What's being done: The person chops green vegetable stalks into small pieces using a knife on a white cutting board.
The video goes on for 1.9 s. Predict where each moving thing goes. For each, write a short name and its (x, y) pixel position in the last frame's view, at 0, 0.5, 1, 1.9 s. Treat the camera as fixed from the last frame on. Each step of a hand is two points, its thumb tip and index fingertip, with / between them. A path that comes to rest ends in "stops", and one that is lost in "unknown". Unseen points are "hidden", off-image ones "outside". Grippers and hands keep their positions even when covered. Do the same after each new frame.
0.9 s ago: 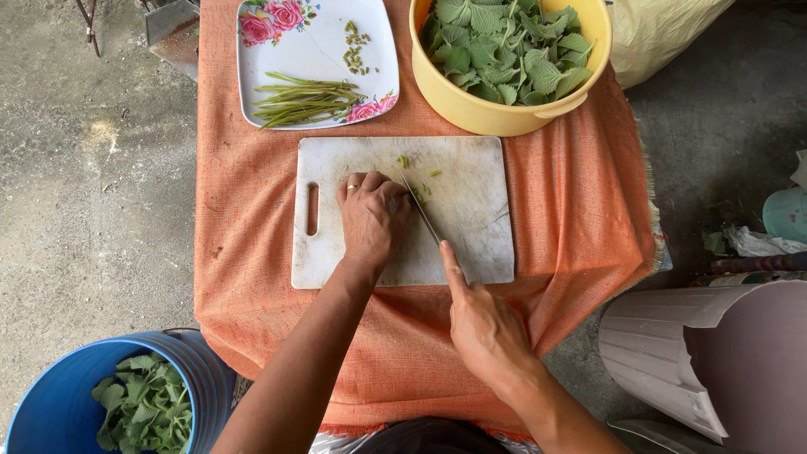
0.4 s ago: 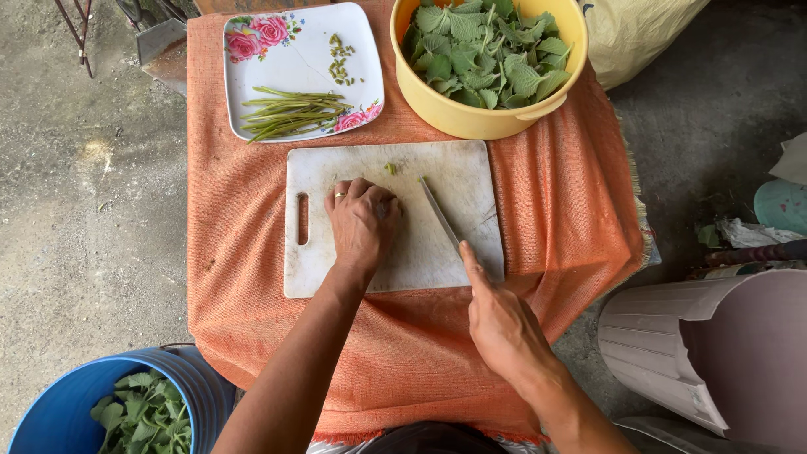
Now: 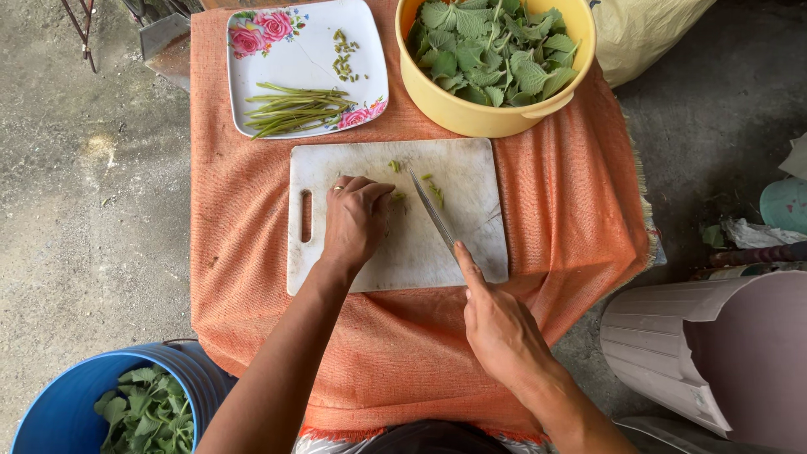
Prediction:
kitchen knife: (444, 230) (422, 232) (417, 228) (417, 227)
left hand: (386, 195)/(390, 190) (389, 195)/(388, 191) (389, 195)/(388, 191) (346, 188)/(351, 177)
right hand: (468, 296)/(467, 239) (457, 302)/(449, 245) (447, 289)/(438, 240) (445, 292)/(442, 238)

